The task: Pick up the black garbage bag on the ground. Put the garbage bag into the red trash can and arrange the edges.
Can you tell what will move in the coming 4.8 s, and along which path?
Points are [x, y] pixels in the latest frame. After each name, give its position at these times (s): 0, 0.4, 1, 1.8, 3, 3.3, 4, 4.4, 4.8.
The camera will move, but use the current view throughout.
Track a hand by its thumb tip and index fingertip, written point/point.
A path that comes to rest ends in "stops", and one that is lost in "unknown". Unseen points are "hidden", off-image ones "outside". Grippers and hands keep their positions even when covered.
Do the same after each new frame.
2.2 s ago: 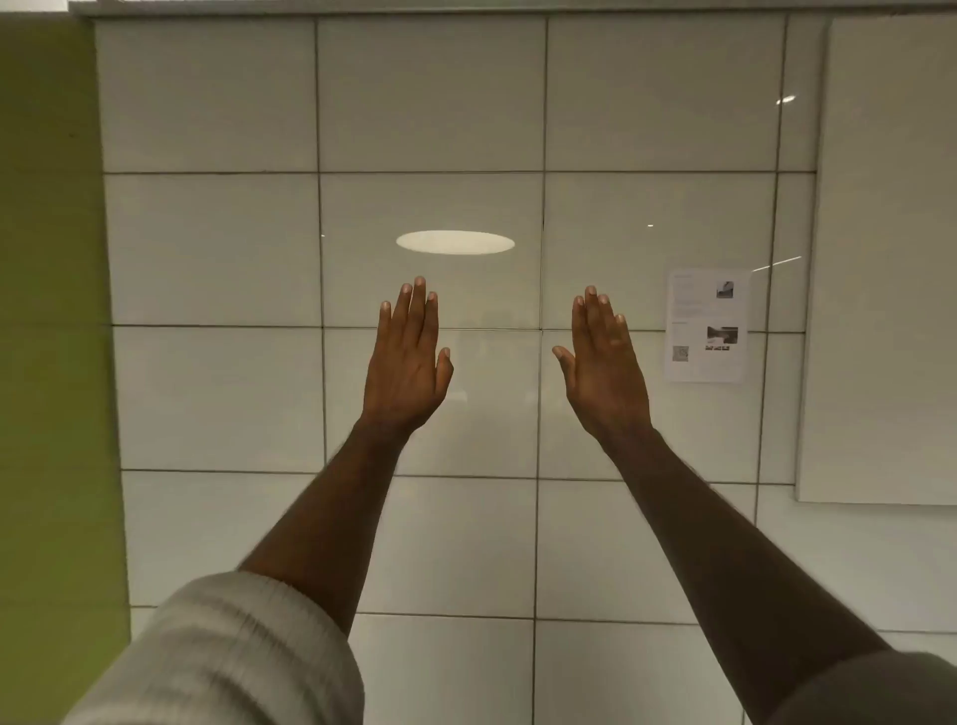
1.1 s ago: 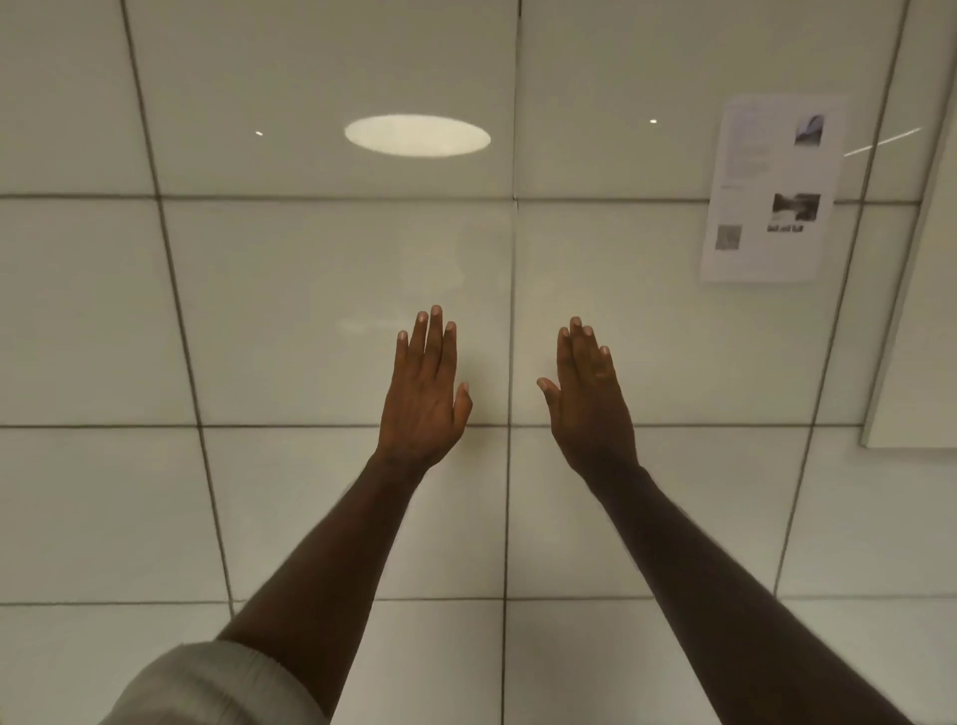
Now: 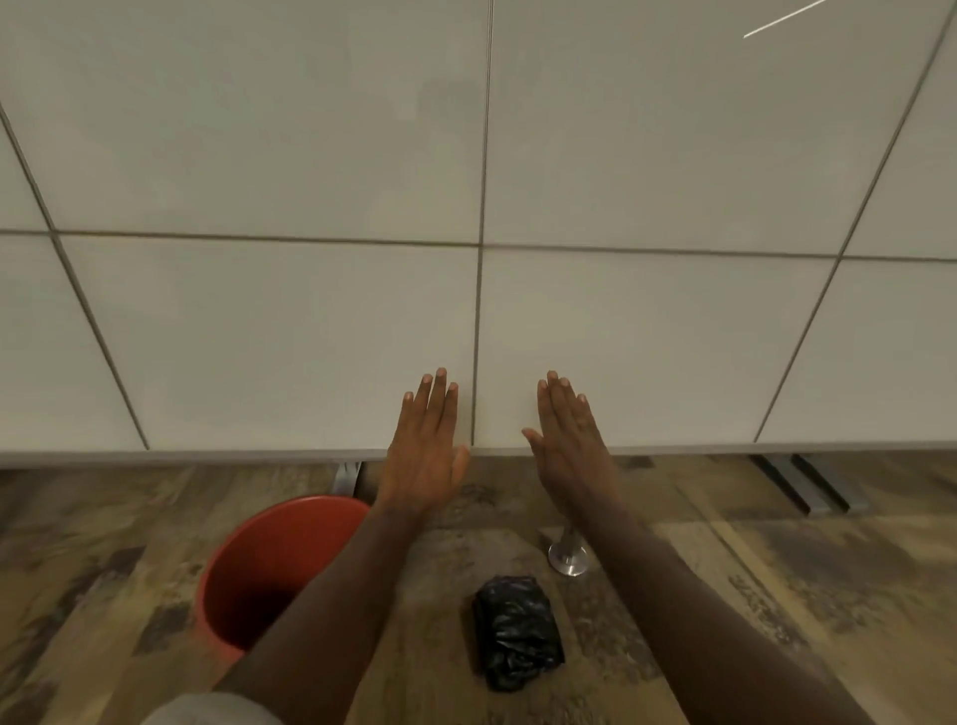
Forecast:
black garbage bag: [517, 631] [517, 631] [518, 613] [477, 515] [285, 564] [302, 600] [309, 624] [312, 604] [341, 595]
red trash can: [272, 580] [272, 580] [272, 580] [272, 580] [306, 608] [297, 678] [305, 710] stops
left hand: [466, 443]/[451, 385] [461, 558]/[451, 505] [446, 599]/[444, 553] [426, 576]/[421, 551] [233, 505]/[229, 510] [256, 504]/[250, 518] [264, 535]/[290, 561] [213, 543]/[216, 568] [233, 575]/[239, 556]
right hand: [530, 428]/[547, 383] [500, 568]/[509, 525] [497, 661]/[499, 635] [498, 473]/[496, 461] [363, 596]/[362, 593] [377, 649]/[373, 642] [258, 589]/[277, 565] [358, 552]/[348, 557] [381, 545]/[357, 534]

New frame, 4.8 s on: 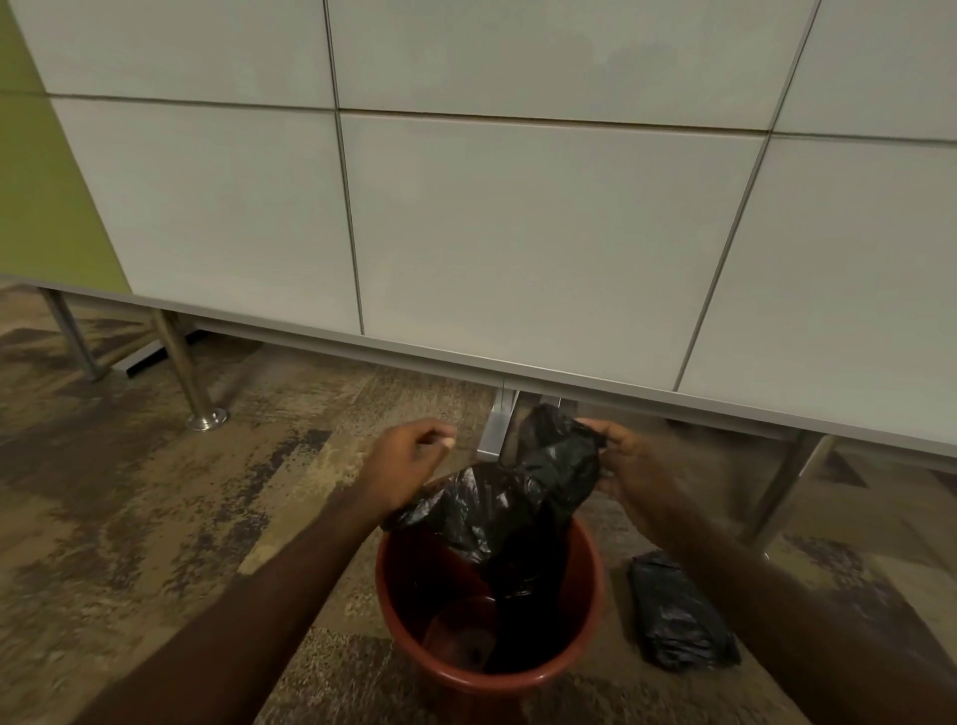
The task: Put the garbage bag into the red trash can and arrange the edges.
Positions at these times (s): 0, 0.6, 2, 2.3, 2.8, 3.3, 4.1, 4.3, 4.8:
black garbage bag: [505, 511] [482, 535] [490, 550] [491, 553] [484, 550] [488, 557] [495, 563] [498, 567] [494, 585]
left hand: [450, 443]/[454, 428] [502, 414]/[534, 443] [424, 466]/[410, 486] [421, 478]/[416, 498] [399, 468]/[421, 502] [364, 556]/[370, 565] [431, 501]/[435, 490] [478, 591]/[483, 545] [438, 695]/[449, 700]
right hand: [593, 455]/[570, 437] [538, 450]/[518, 419] [551, 472]/[550, 486] [545, 486]/[554, 506] [556, 495]/[557, 514] [600, 544]/[580, 539] [602, 533]/[595, 551] [571, 512]/[568, 509] [586, 649]/[585, 643]

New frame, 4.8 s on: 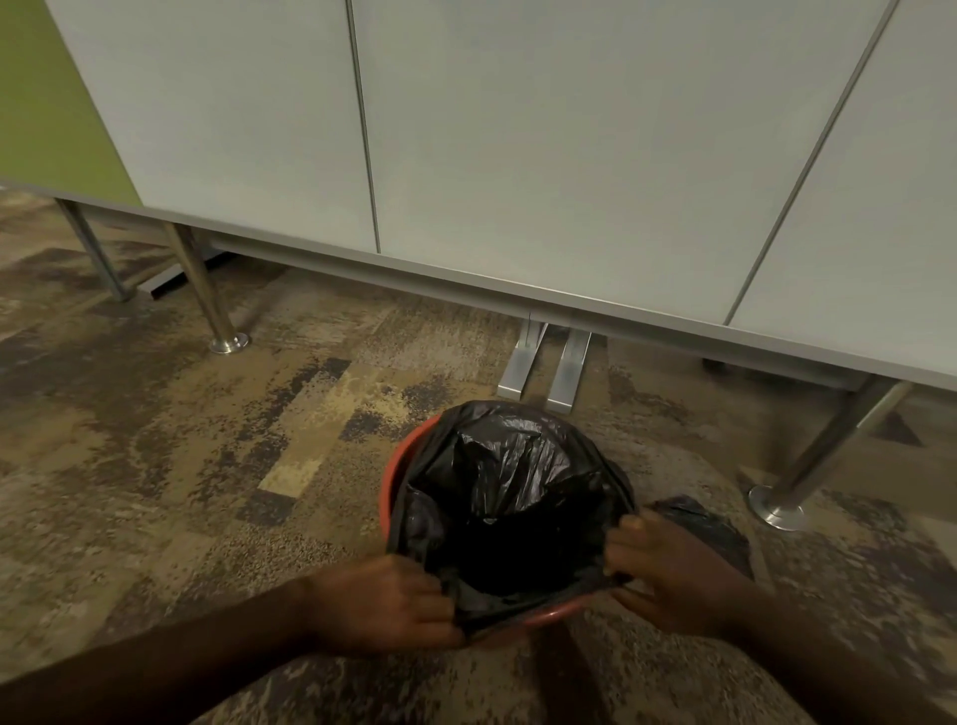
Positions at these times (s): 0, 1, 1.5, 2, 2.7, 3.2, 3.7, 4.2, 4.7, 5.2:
black garbage bag: [508, 516] [500, 517] [490, 516] [501, 517] [537, 559] [538, 573] [535, 596] [525, 603] [532, 575] [523, 556]
red trash can: [505, 529] [499, 528] [492, 529] [502, 529] [538, 570] [538, 581] [534, 601] [529, 605] [537, 600] [533, 589]
left hand: [444, 619]/[455, 624] [438, 452]/[419, 449] [398, 443]/[397, 462] [392, 450]/[403, 457] [427, 497]/[428, 509] [433, 520]/[429, 532] [497, 486]/[497, 456] [477, 488]/[488, 471] stops
right hand: [604, 587]/[603, 581] [600, 451]/[602, 436] [578, 490]/[603, 437] [584, 487]/[583, 452] [612, 519]/[591, 482] [578, 502]/[583, 465] [582, 475]/[582, 496] [509, 560]/[500, 550] [502, 637]/[501, 623] [501, 641]/[504, 638]

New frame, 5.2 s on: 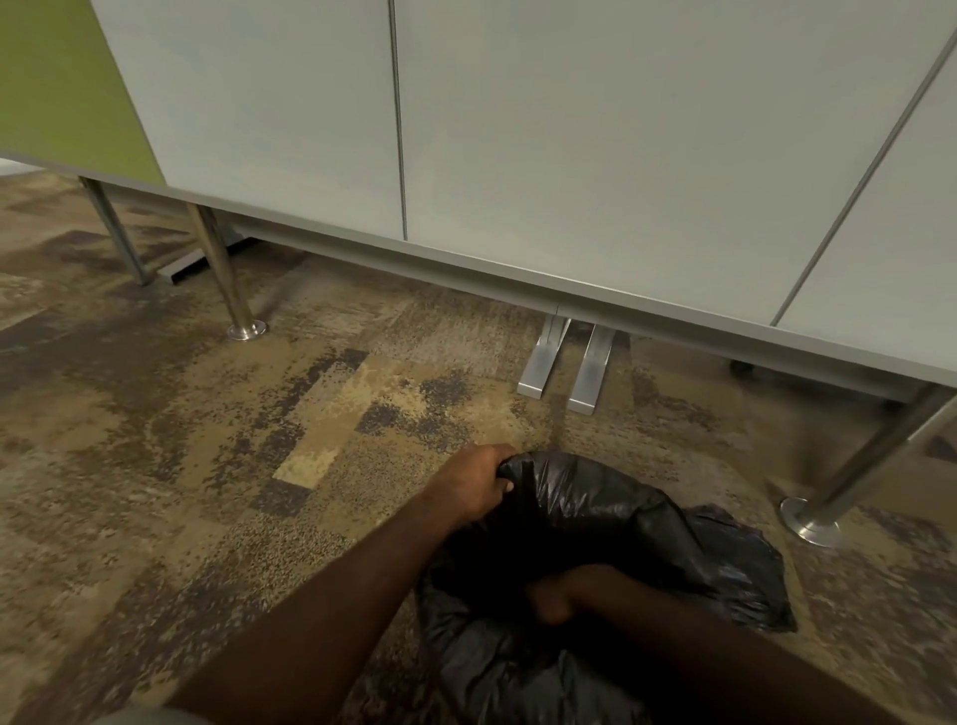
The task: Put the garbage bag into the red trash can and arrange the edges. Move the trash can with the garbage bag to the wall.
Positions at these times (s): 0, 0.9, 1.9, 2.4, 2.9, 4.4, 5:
black garbage bag: [550, 561] [567, 587] [575, 577] [573, 593] [571, 615] [124, 120] [41, 167]
red trash can: [556, 595] [566, 598] [575, 590] [573, 605] [571, 627] [124, 127] [41, 171]
left hand: [508, 483]/[515, 465] [599, 672]/[587, 672] [527, 524]/[535, 510] [549, 517]/[561, 509] [451, 505]/[435, 517] outside outside
right hand: [524, 649]/[527, 646] [549, 517]/[551, 529] [498, 674]/[479, 614] [546, 701]/[496, 652] [716, 592]/[713, 586] [286, 91]/[297, 90] [164, 147]/[185, 156]

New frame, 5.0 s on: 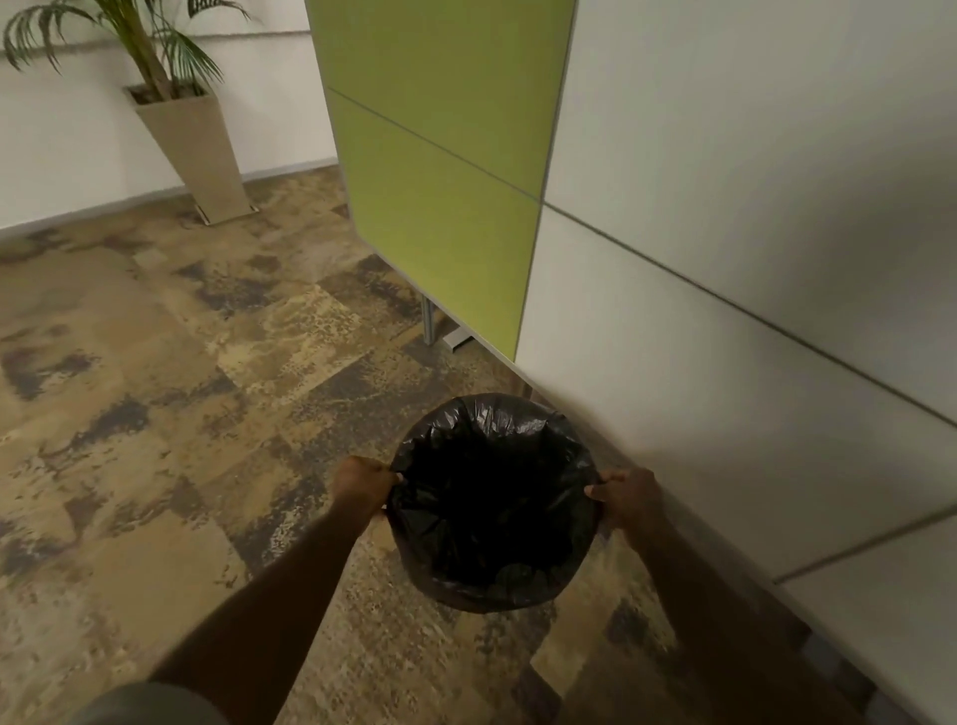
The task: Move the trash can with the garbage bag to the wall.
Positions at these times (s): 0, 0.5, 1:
left hand: [398, 479]/[399, 481] [414, 486]/[418, 487] [414, 494]/[419, 499]
right hand: [591, 493]/[598, 485] [557, 480]/[564, 471] [543, 485]/[552, 480]

